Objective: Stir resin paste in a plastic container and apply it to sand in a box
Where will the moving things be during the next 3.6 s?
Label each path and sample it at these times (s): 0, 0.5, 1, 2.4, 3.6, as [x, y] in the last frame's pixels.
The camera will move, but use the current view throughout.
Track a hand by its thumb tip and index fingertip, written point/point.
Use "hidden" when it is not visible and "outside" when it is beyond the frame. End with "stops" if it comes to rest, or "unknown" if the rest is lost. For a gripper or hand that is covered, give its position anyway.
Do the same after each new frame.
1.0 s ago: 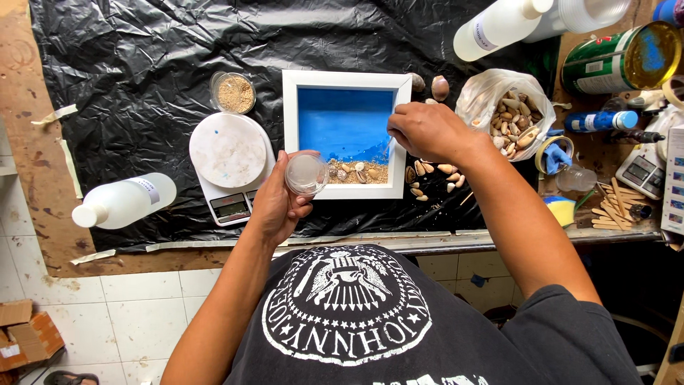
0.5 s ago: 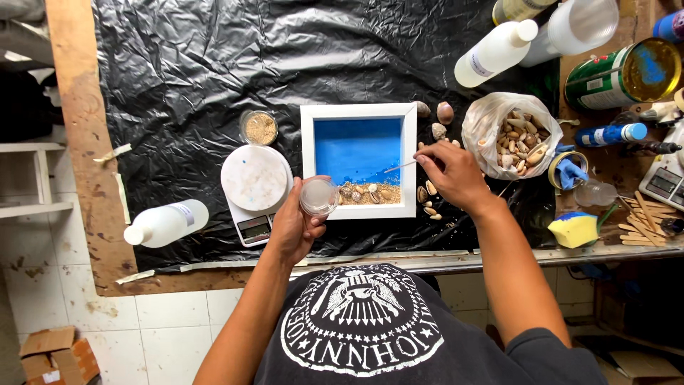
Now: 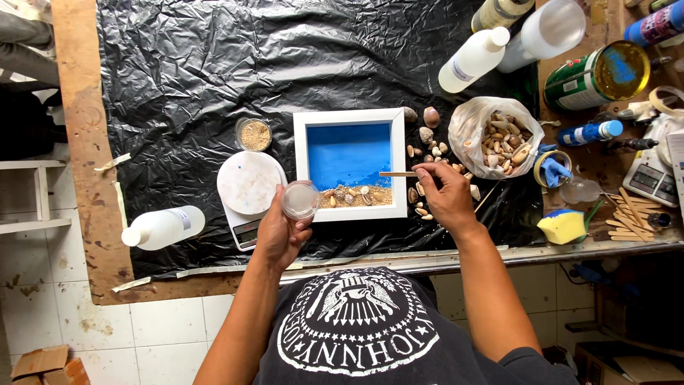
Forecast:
small clear plastic cup of resin: [300, 200] [295, 200] [298, 199] [300, 199] [364, 213]
wooden stir stick: [400, 174] [386, 176] [375, 178] [389, 171] [383, 213]
left hand: [279, 184]/[308, 180] [272, 185]/[302, 181] [275, 185]/[304, 180] [277, 184]/[308, 179] [349, 193]/[372, 201]
right hand: [419, 169]/[413, 168] [397, 173]/[395, 172] [384, 175]/[383, 175] [403, 164]/[399, 164] [363, 239]/[374, 194]

